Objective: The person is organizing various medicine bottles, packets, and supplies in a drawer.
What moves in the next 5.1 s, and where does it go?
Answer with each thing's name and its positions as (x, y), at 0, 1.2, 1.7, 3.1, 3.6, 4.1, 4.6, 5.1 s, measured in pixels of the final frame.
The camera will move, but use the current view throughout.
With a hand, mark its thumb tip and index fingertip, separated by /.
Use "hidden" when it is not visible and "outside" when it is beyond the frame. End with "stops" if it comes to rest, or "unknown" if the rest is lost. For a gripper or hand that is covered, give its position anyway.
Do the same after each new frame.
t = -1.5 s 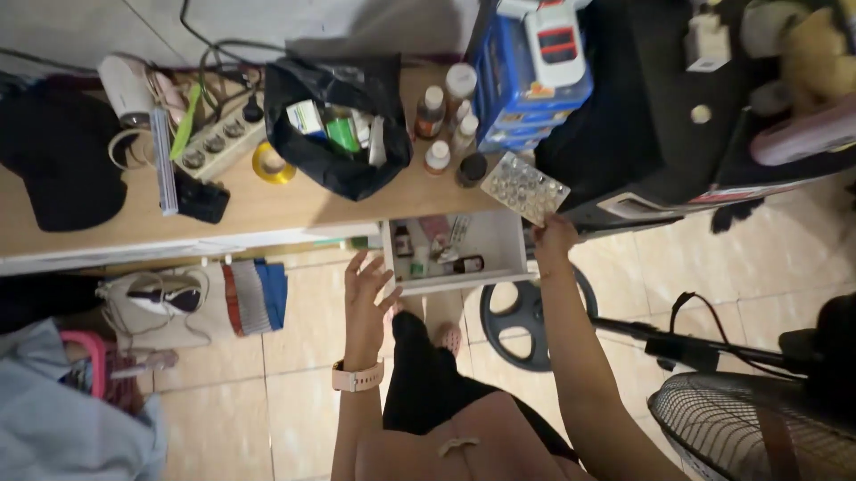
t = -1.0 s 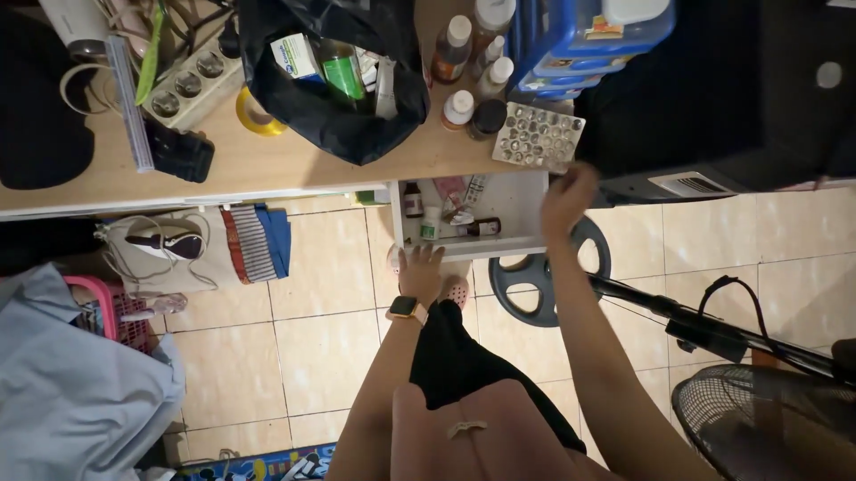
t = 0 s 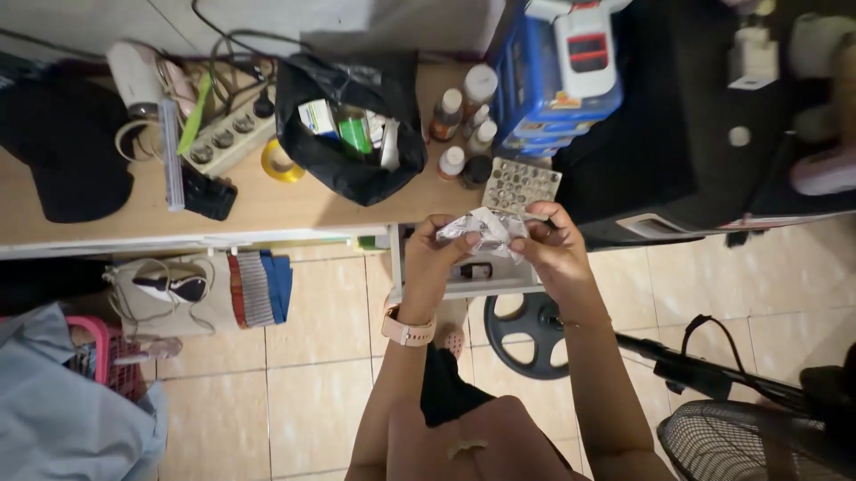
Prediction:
red and white foil pill strip: (484, 231) (596, 266) (603, 273) (536, 231) (525, 163) (521, 197) stops
white bottle with green label: (425, 262) (425, 262) (425, 262) (425, 262) (425, 262) (443, 253) (471, 239) (540, 239)
left hand: (472, 235)/(463, 223) (526, 287)/(526, 289) (562, 317)/(558, 289) (490, 263)/(497, 258) (410, 271)/(408, 249) (435, 270)/(424, 261) (462, 241)/(483, 230) (548, 272)/(528, 213)
right hand: (518, 245)/(530, 215) (630, 227)/(646, 240) (611, 244)/(632, 247) (560, 208)/(563, 182) (530, 172)/(558, 161) (545, 219)/(577, 203) (528, 228)/(518, 221) (565, 235)/(553, 196)

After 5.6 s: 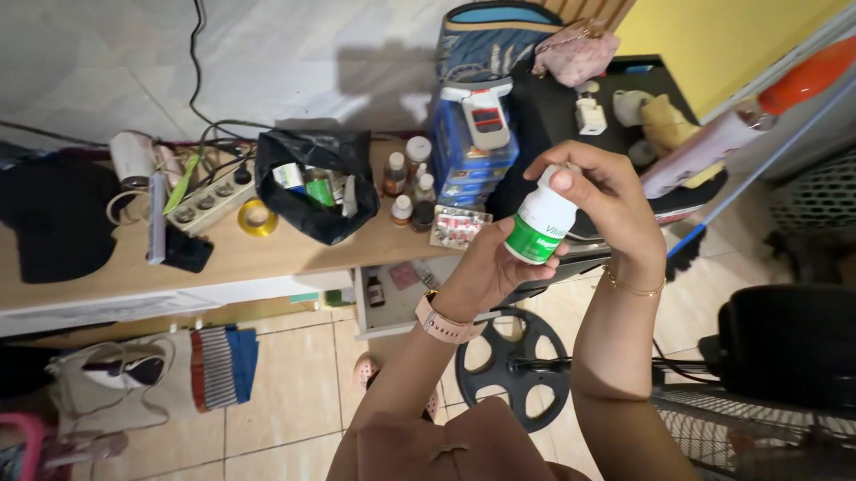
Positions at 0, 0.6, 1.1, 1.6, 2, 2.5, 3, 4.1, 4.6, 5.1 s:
white bottle with green label: (543, 218) (557, 216) (484, 225) (386, 242) (392, 240) (380, 237) stops
brown syrup bottle with handwritten label: (441, 303) (441, 303) (441, 303) (441, 303) (442, 323) (437, 314) (467, 259) (566, 285) (563, 291) (560, 295)
left hand: (508, 215)/(553, 221) (520, 208)/(571, 222) (491, 258)/(480, 222) (398, 253)/(380, 234) (401, 255)/(383, 236) (399, 291)/(377, 268) (463, 280)/(461, 246) (539, 273)/(570, 237) (535, 278)/(561, 241) (533, 283)/(557, 241)
right hand: (547, 182)/(539, 176) (562, 165)/(558, 178) (471, 235)/(473, 204) (452, 300)/(454, 293) (458, 326)/(448, 318) (448, 329)/(447, 318) (492, 265)/(463, 264) (588, 285)/(542, 238) (588, 292)/(540, 244) (586, 299)/(539, 250)

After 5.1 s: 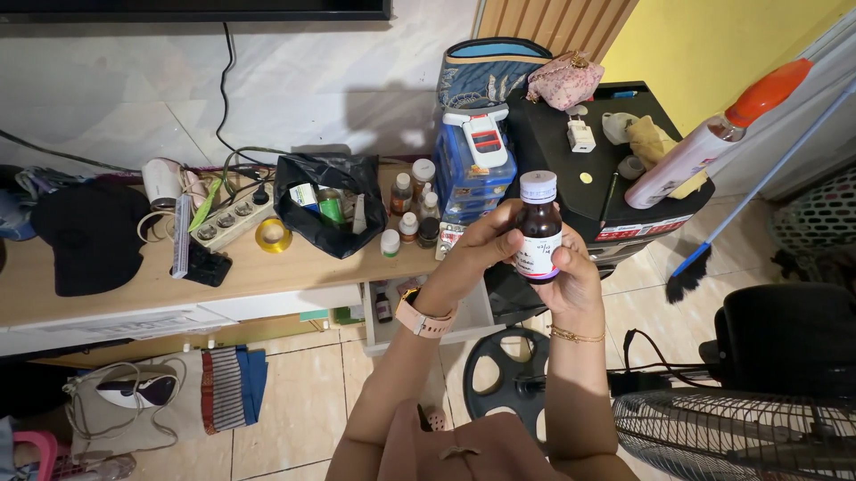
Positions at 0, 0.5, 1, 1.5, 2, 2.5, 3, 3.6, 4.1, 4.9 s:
brown syrup bottle with handwritten label: (539, 230) (536, 228) (530, 214) (534, 215) (532, 217) (528, 216) (539, 219) (543, 217) (532, 219) (501, 215)
left hand: (520, 233)/(541, 207) (519, 234)/(537, 205) (521, 221)/(520, 202) (522, 219)/(516, 203) (508, 216)/(518, 199) (520, 230)/(522, 184) (524, 234)/(536, 185) (528, 229)/(545, 178) (511, 223)/(539, 179) (480, 223)/(508, 167)
right hand: (566, 253)/(528, 222) (566, 251)/(526, 221) (560, 234)/(517, 215) (571, 232)/(518, 222) (564, 236)/(516, 222) (512, 253)/(585, 251) (517, 249)/(568, 276) (517, 257)/(570, 277) (518, 255)/(560, 280) (495, 249)/(534, 260)

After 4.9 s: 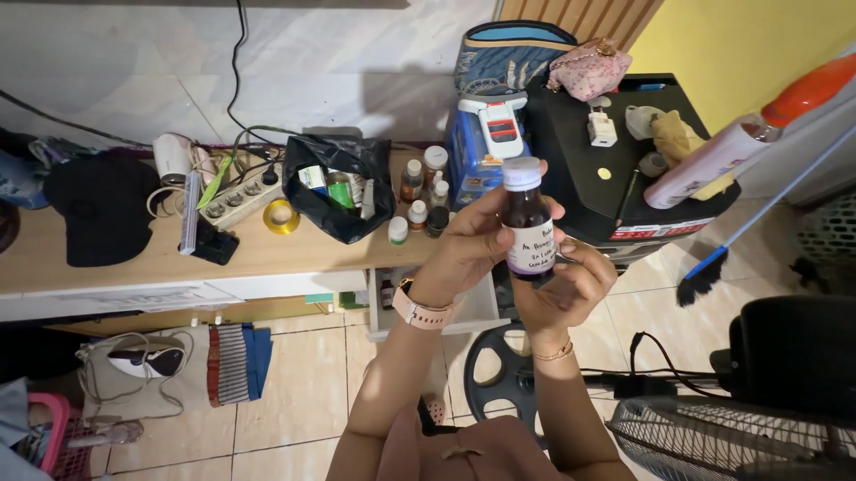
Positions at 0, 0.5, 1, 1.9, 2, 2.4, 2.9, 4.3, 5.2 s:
brown syrup bottle with handwritten label: (528, 220) (490, 217) (347, 192) (350, 204) stops
rubber-banded bundle of blister packs: hidden hidden (417, 258) (417, 258) (417, 258) (419, 264) (386, 143) (520, 243) (535, 242)
left hand: (508, 231)/(540, 167) (482, 236)/(501, 181) (363, 199)/(343, 185) (359, 255)/(359, 240) (358, 260)/(359, 244) (374, 307)/(375, 308) (435, 279)/(424, 246) (502, 264)/(490, 227) (486, 251)/(503, 229)
right hand: (516, 252)/(560, 268) (475, 239)/(521, 245) (469, 256)/(474, 243) (447, 318)/(447, 321) (445, 320)/(448, 322) (427, 322)/(441, 310) (448, 277)/(440, 246) (538, 263)/(571, 224) (544, 262)/(582, 217)

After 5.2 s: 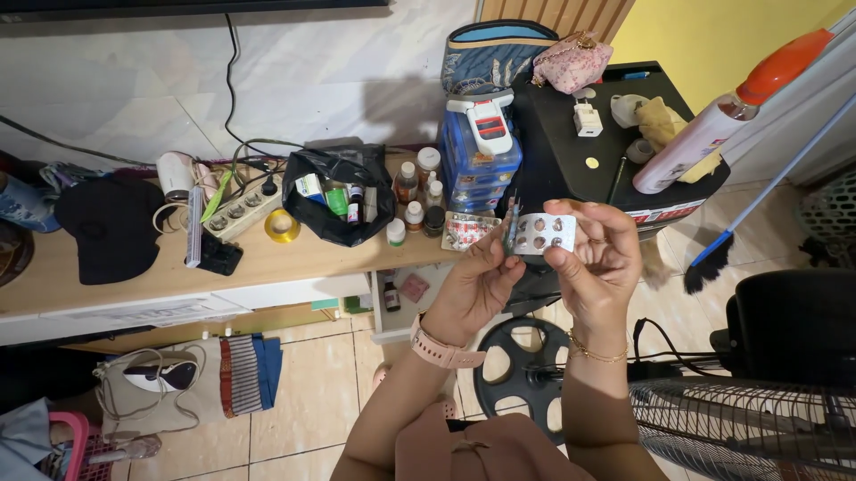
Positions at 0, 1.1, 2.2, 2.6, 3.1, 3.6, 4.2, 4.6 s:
rubber-banded bundle of blister packs: (539, 232) (443, 216) (446, 223) (452, 231) (476, 226) (476, 229) hidden hidden
left hand: (494, 247)/(510, 224) (437, 241)/(414, 216) (440, 244)/(420, 220) (444, 251)/(425, 224) (431, 265)/(397, 221) (373, 321)/(369, 307) (384, 326)/(389, 326) (393, 338)/(391, 325)
right hand: (552, 255)/(588, 207) (539, 266)/(559, 234) (554, 231)/(565, 212) (539, 209)/(544, 197) (492, 220)/(488, 214) (486, 227)/(491, 220) (434, 286)/(427, 279) (430, 309)/(432, 288)

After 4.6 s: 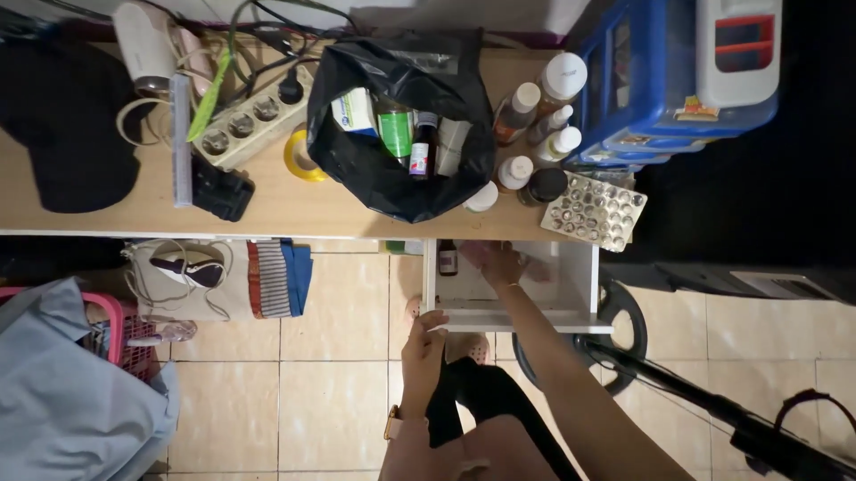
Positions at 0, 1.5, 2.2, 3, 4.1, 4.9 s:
red and white foil pill strip: (538, 267) (599, 201) (604, 200) (650, 233) stops
pink medicine sachets: (475, 251) (475, 251) (495, 262) (547, 289) (553, 341) (516, 288)
silver-white foil sachet: hidden hidden hidden hidden (613, 288) (592, 290)
left hand: (441, 332)/(440, 313) (475, 291)/(481, 271) (489, 266)/(481, 244) (521, 316)/(544, 237) (549, 331)/(578, 306) (519, 300)/(521, 250)
right hand: (485, 263)/(493, 233) (617, 203)/(635, 190) (600, 245)/(610, 219) (576, 308)/(598, 260) (692, 279)/(649, 273) (640, 300)/(618, 292)

